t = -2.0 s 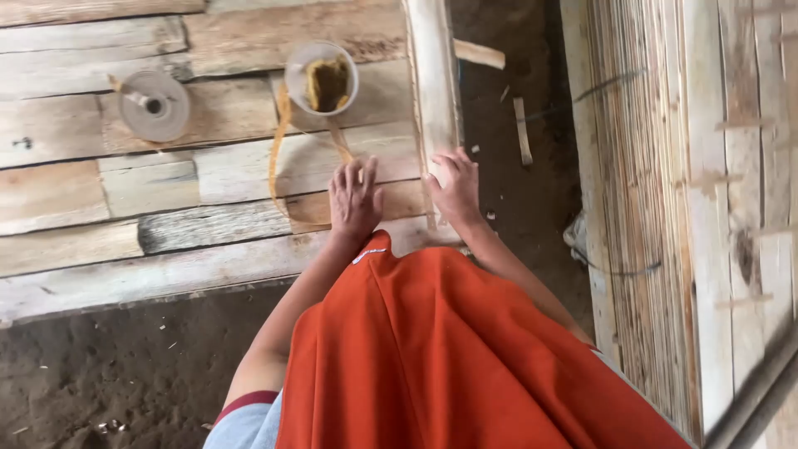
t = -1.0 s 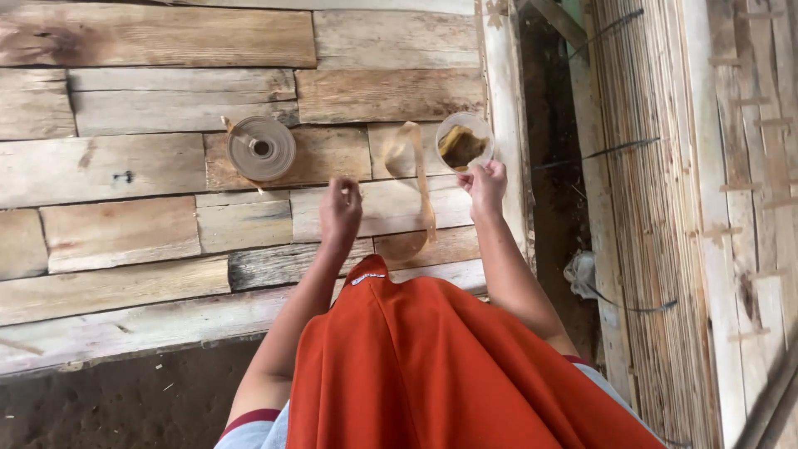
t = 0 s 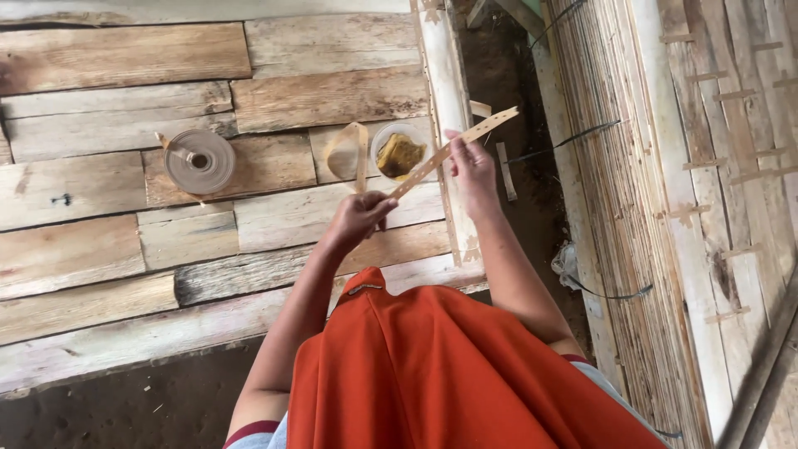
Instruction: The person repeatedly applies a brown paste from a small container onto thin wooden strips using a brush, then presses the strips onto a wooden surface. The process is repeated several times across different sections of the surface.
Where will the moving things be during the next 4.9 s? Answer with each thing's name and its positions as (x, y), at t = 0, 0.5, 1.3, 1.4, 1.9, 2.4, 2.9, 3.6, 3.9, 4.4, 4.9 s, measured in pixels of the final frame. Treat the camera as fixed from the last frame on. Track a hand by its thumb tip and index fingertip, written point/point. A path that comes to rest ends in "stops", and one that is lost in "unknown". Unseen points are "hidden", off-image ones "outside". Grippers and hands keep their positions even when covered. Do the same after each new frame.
perforated brown paper tape strip: (401, 190) (389, 170) (380, 161) (380, 163) (356, 186) (321, 206) (352, 155) (331, 184) (192, 170) (144, 231) (171, 237)
left hand: (394, 203)/(396, 205) (391, 173)/(392, 187) (383, 163)/(387, 181) (381, 162)/(386, 181) (355, 193)/(358, 210) (387, 169)/(382, 182) (383, 183)/(379, 200) (328, 199)/(337, 190) (99, 291)/(130, 252) (253, 233)/(257, 221) (277, 210)/(293, 181)
right hand: (454, 141)/(446, 137) (447, 139)/(460, 122) (415, 184)/(387, 149) (418, 184)/(388, 147) (414, 183)/(388, 149) (419, 186)/(390, 149) (418, 182)/(390, 148) (363, 166)/(356, 154) (297, 193)/(287, 176) (237, 173)/(236, 184) (270, 215)/(268, 213)

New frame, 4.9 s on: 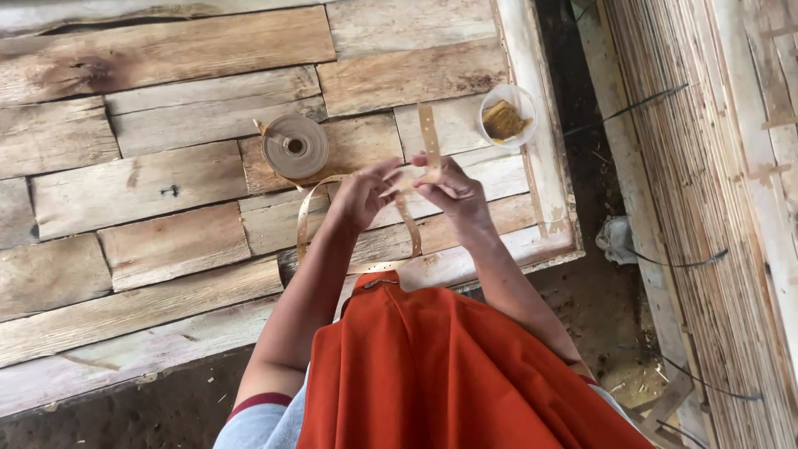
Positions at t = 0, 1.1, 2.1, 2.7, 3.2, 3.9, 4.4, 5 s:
perforated brown paper tape strip: (305, 218) (419, 236) (409, 153) (402, 146) (424, 192) stops
left hand: (387, 190)/(396, 161) (393, 135)/(397, 133) (388, 120)/(385, 120) (386, 115)/(383, 113) (392, 99)/(387, 96) (388, 105)/(384, 93) (395, 107)/(396, 97) (395, 114)/(398, 98)
right hand: (414, 189)/(411, 187) (401, 180)/(398, 180) (405, 169)/(416, 153) (403, 159)/(408, 142) (402, 152)/(400, 159) stops

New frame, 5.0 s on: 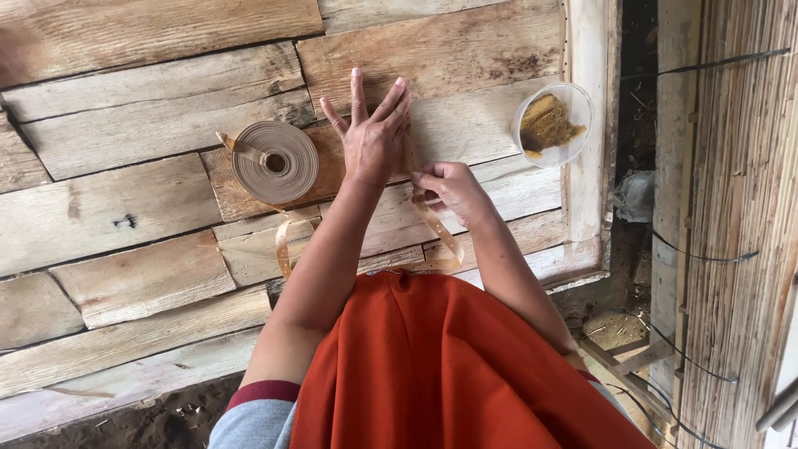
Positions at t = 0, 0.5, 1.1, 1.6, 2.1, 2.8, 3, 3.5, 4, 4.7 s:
perforated brown paper tape strip: (439, 229) (437, 224) (437, 214) (441, 227) (436, 240) (434, 244) (433, 243) (435, 245) (439, 246) (433, 223)
left hand: (407, 118)/(412, 94) (409, 131)/(409, 93) (414, 136)/(410, 94) (416, 138)/(411, 94) (417, 148)/(410, 96) (422, 153)/(420, 123) (423, 162)/(421, 126) (428, 185)/(423, 126) (427, 198)/(423, 126) (420, 187)/(398, 110)
right hand: (410, 178)/(414, 183) (415, 179)/(419, 182) (414, 188)/(417, 177) (420, 200)/(423, 204) (421, 201)/(421, 206) (419, 201)/(419, 205) (419, 201)/(420, 208) (417, 198)/(419, 209) (416, 196)/(420, 208) (422, 145)/(451, 132)

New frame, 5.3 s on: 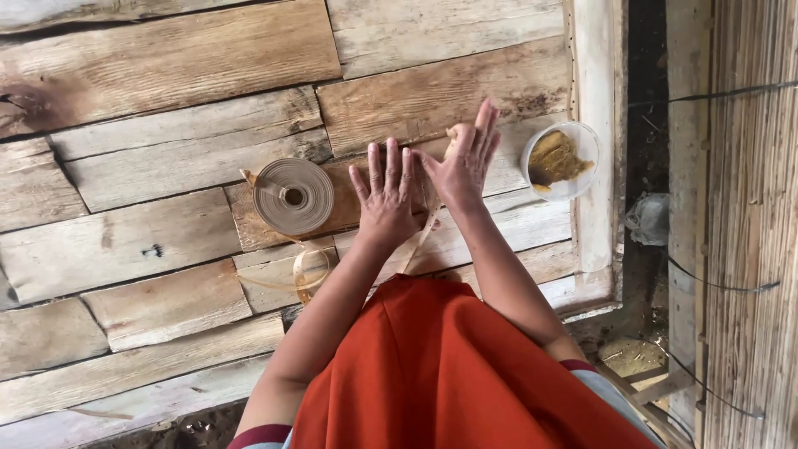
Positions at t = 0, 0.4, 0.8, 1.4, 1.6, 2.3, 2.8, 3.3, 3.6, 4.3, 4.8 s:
perforated brown paper tape strip: (418, 243) (419, 238) (420, 248) (405, 295) (477, 249) (520, 228) (545, 189) (445, 236) (434, 226) (484, 272) (404, 346)
left hand: (419, 218)/(408, 150) (413, 217)/(410, 150) (425, 222)/(417, 150) (454, 236)/(442, 175) (495, 264)/(497, 227) (508, 231)/(508, 239) (548, 191)/(542, 208) (546, 189)/(549, 206) (589, 194)/(589, 224) (561, 278)/(567, 267) (362, 379)/(348, 311)
right hand: (404, 151)/(450, 133) (403, 149)/(449, 127) (410, 205)/(448, 173) (463, 232)/(474, 216) (496, 267)/(506, 232) (725, 177)/(731, 157) (713, 144)/(756, 135) (546, 197)/(535, 165) (550, 204)/(536, 163) (570, 200)/(555, 160) (501, 287)/(505, 267)

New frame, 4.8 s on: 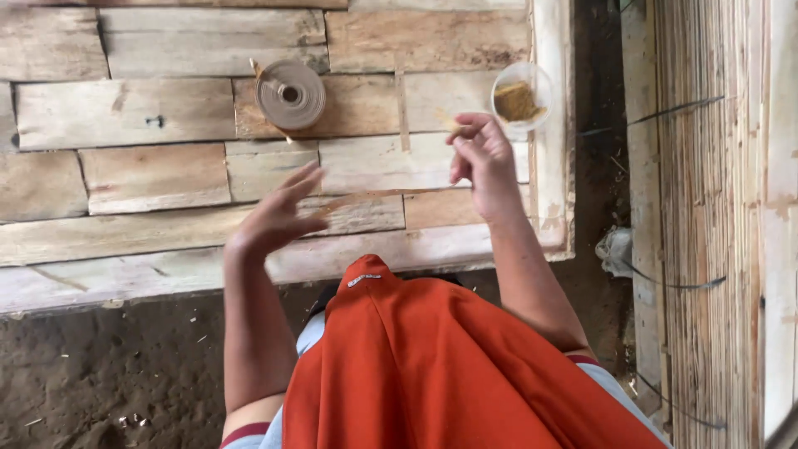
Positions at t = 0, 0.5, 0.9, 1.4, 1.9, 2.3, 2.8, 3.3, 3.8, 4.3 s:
perforated brown paper tape strip: (368, 195) (387, 273) (406, 281) (398, 289) (398, 289) (405, 293) (411, 296) (399, 288) (396, 285) (393, 278)
left hand: (325, 231)/(323, 171) (386, 178)/(394, 177) (434, 215)/(443, 209) (382, 228)/(384, 206) (382, 207)/(386, 182) (386, 214)/(407, 188) (380, 215)/(407, 189) (402, 205)/(407, 187) (409, 204)/(407, 182) (411, 221)/(407, 185)
right hand: (457, 138)/(461, 120) (406, 252)/(412, 246) (415, 228)/(414, 219) (431, 213)/(428, 214) (404, 211)/(401, 215) (403, 215)/(401, 219) (403, 223)/(401, 227) (399, 238)/(398, 247) stops

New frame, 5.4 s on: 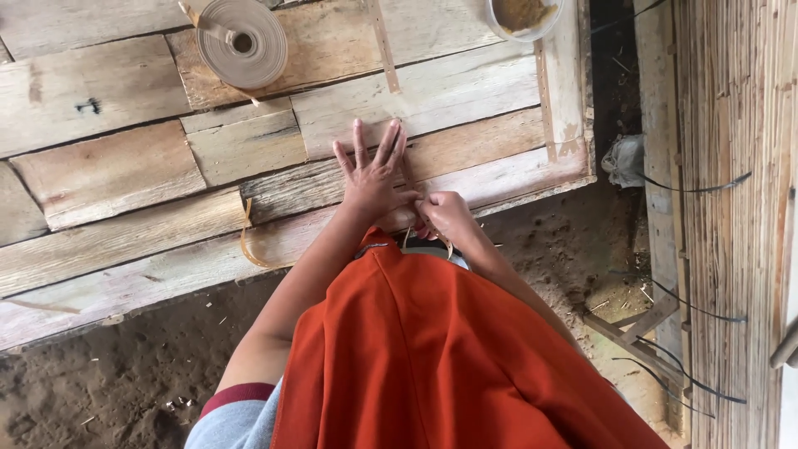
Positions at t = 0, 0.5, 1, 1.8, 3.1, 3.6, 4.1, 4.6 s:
perforated brown paper tape strip: (407, 239) (404, 241) (403, 215) (410, 212) (400, 221) (439, 237) (511, 108) (527, 71)
left hand: (419, 202)/(403, 133) (392, 193)/(401, 133) (413, 198)/(388, 127) (419, 198)/(388, 124) (407, 167)/(402, 131) (479, 177)/(483, 146) (514, 136)/(494, 93) (517, 81)/(511, 95)
right hand: (419, 205)/(418, 219) (400, 197)/(398, 208) (404, 151)/(434, 128) (391, 124)/(435, 82) (408, 209)/(437, 170) (491, 154)/(481, 146) (528, 91)/(522, 83) outside

